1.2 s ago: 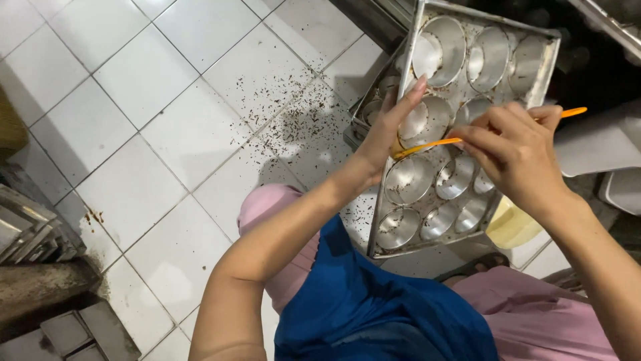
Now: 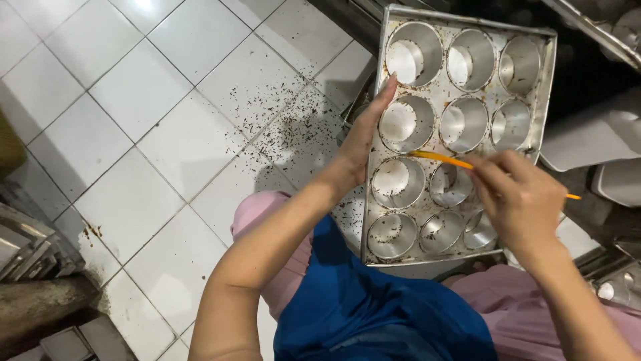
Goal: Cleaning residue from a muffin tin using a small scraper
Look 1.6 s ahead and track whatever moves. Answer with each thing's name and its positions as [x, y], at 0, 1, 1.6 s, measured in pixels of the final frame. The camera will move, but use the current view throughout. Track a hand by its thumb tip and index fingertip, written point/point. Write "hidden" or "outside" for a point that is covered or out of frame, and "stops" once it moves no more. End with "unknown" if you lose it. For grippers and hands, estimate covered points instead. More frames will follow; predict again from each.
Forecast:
twelve-cup metal muffin tin: [457, 140] [472, 144] [468, 150]
orange plastic scraper: [476, 168] [489, 112] [494, 130]
left hand: [393, 90]/[399, 75] [393, 100]/[414, 88] [388, 107]/[396, 90]
right hand: [474, 169]/[471, 160] [486, 117]/[489, 116] [504, 130]/[500, 116]

